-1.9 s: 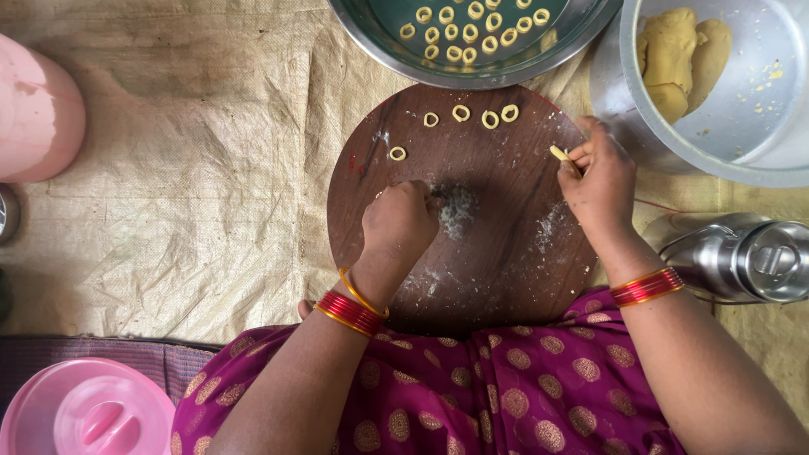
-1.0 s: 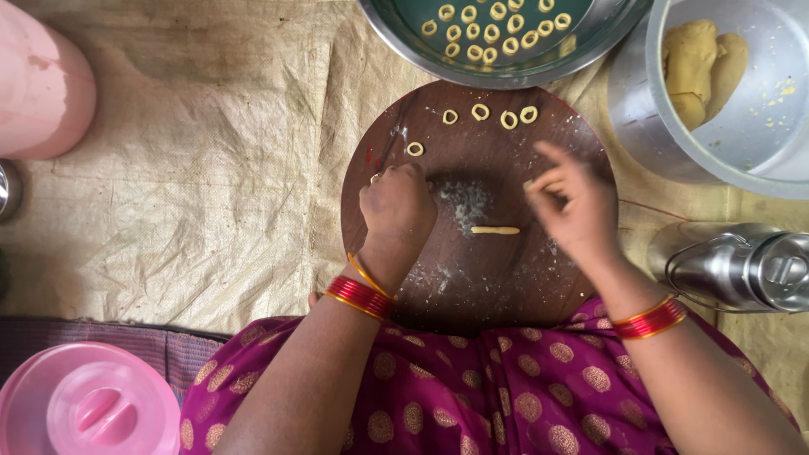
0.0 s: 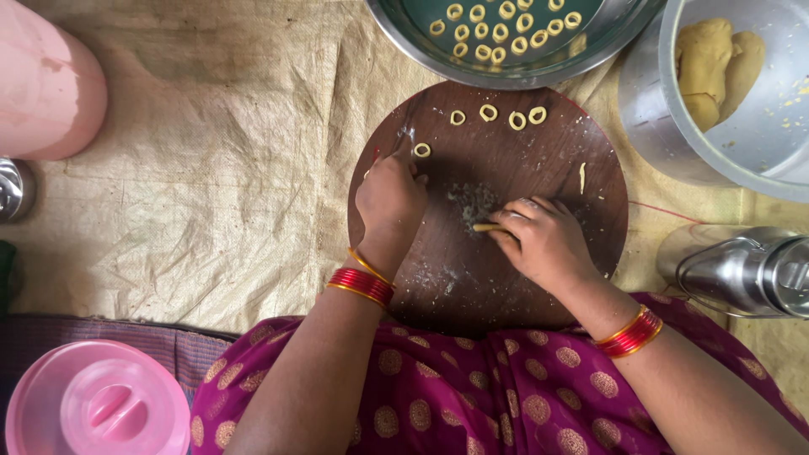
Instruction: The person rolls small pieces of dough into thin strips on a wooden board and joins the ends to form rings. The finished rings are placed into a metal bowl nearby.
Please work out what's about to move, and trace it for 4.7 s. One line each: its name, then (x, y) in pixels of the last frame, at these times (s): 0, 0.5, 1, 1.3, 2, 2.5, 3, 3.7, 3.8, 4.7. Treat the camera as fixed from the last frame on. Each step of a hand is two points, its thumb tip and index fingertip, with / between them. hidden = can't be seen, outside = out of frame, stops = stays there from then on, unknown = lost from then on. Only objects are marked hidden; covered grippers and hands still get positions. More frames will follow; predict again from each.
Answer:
dough ring: (422, 150) (426, 155) (423, 153) (424, 154) (435, 131) (451, 134) stops
left hand: (421, 184)/(410, 157) (388, 184)/(387, 178) (389, 186)/(388, 178) (388, 184)/(389, 177) (390, 184)/(393, 181) (435, 158)/(473, 152) (557, 257)/(568, 240) (579, 345)/(564, 341) (585, 348)/(567, 344) (411, 224)/(365, 204)
right hand: (496, 234)/(495, 218) (426, 155)/(426, 148) (429, 159)/(427, 155) (433, 164)/(428, 155) (448, 140)/(441, 133) (504, 195)/(467, 162) (610, 253)/(600, 206) (564, 318)/(582, 320) (568, 318)/(587, 319) (464, 161)/(485, 101)

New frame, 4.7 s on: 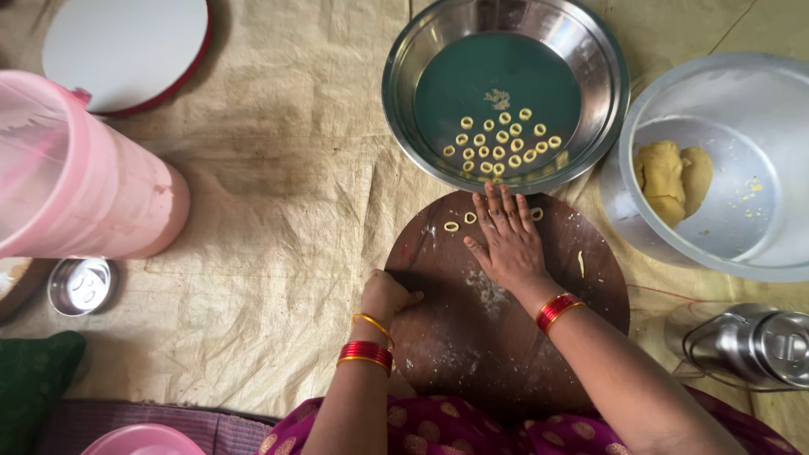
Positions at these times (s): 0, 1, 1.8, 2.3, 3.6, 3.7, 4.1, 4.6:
long dough strip: hidden hidden (523, 281) (487, 313) (469, 279) (468, 276) (506, 313) (527, 324)
left hand: (422, 295)/(380, 278) (419, 273)/(383, 269) stops
right hand: (467, 238)/(480, 191) (464, 278)/(484, 232) (437, 257)/(466, 206) (474, 313)/(493, 263) (453, 270)/(468, 219) (438, 250)/(455, 195) (464, 339)/(470, 277) (459, 369)/(463, 306)

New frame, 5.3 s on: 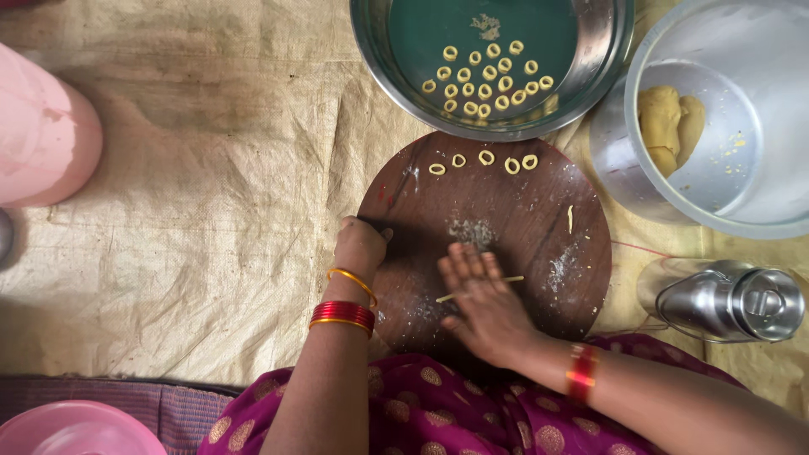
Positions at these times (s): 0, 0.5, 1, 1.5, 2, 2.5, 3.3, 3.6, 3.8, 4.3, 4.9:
long dough strip: (480, 287) (454, 223) (443, 250) (475, 278) (484, 276) (497, 276) (492, 244) (490, 238) (495, 274) (500, 265) (499, 246)
left hand: (392, 230)/(350, 226) (392, 233)/(351, 228) (391, 234)/(350, 226) (391, 231)/(352, 225) (388, 230)/(349, 224) (388, 231)/(348, 225) (387, 232)/(350, 225) (386, 232)/(348, 225) (385, 233)/(348, 227) (379, 238)/(330, 225) (377, 236)/(336, 229)
right hand: (445, 317)/(451, 255) (436, 186)/(457, 128) (445, 237)/(456, 179) (496, 283)/(500, 222) (517, 274)/(516, 263) (441, 308)/(449, 249) (408, 255)/(414, 201) (400, 243)/(409, 188) (419, 312)/(423, 256) (422, 297)/(428, 238) (408, 260)/(419, 200)

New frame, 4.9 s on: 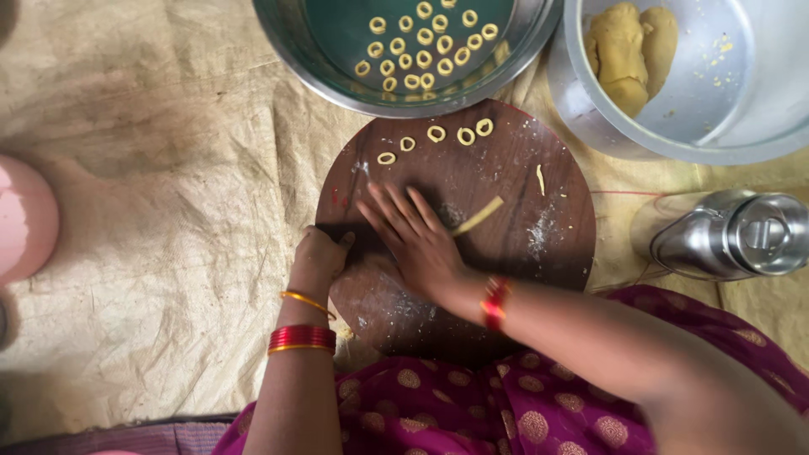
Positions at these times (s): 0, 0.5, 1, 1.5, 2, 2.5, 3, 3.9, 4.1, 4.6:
long dough strip: (460, 229) (448, 249) (459, 271) (430, 230) (437, 249) (458, 268) (458, 261) (465, 265) (447, 222) (457, 237)
right hand: (367, 262)/(364, 200) (423, 252)/(422, 195) (449, 292)/(451, 232) (408, 193)/(417, 134) (424, 221)/(432, 161) (455, 274)/(447, 213) (459, 261)/(455, 197) (404, 308)/(395, 246) (356, 211)/(358, 151) (368, 253)/(361, 193)

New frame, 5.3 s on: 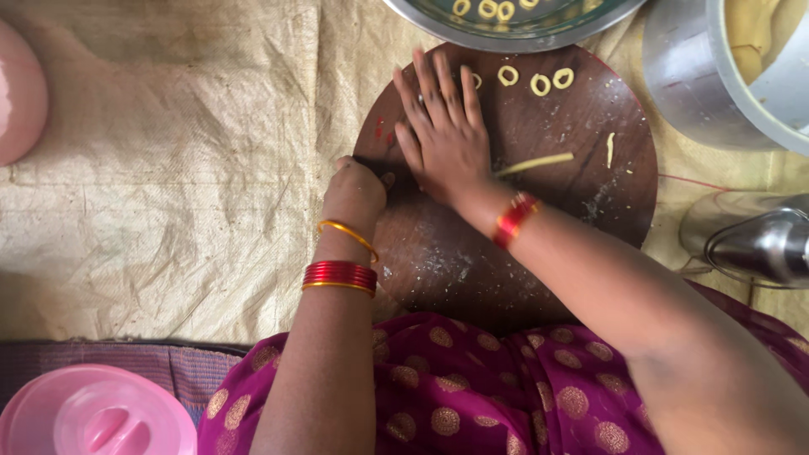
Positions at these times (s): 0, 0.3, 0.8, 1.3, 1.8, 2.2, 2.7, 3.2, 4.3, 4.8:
long dough strip: (503, 172) (502, 203) (487, 175) (507, 196) (530, 217) (507, 161) (515, 155) (521, 216) (511, 181) (520, 171)
right hand: (397, 125)/(398, 65) (395, 216)/(402, 145) (486, 134)/(502, 71) (504, 196)/(505, 133) (527, 236)/(532, 170) (494, 131)/(501, 64) (508, 109)/(525, 43) (505, 251)/(507, 188) (444, 181)/(445, 118) (408, 158)/(417, 92)

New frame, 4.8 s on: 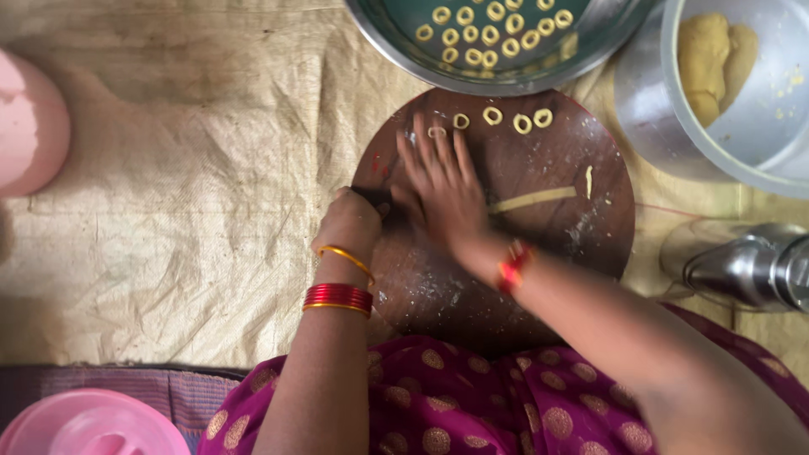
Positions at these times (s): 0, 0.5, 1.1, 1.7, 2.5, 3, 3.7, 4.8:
long dough strip: (501, 206) (507, 234) (503, 236) (491, 219) (492, 240) (491, 207) (500, 221) (501, 220)
left hand: (387, 210)/(349, 203) (360, 203)/(354, 206) (357, 205)/(352, 206) (352, 202)/(348, 203) (347, 199)/(343, 200) (356, 205)/(343, 204) stops
right hand: (396, 192)/(405, 132) (405, 255)/(413, 194) (393, 257)/(399, 197) (450, 220)/(453, 164) (461, 264)/(463, 207) (489, 182)/(500, 122) (508, 213)/(507, 157) (461, 219)/(465, 163)

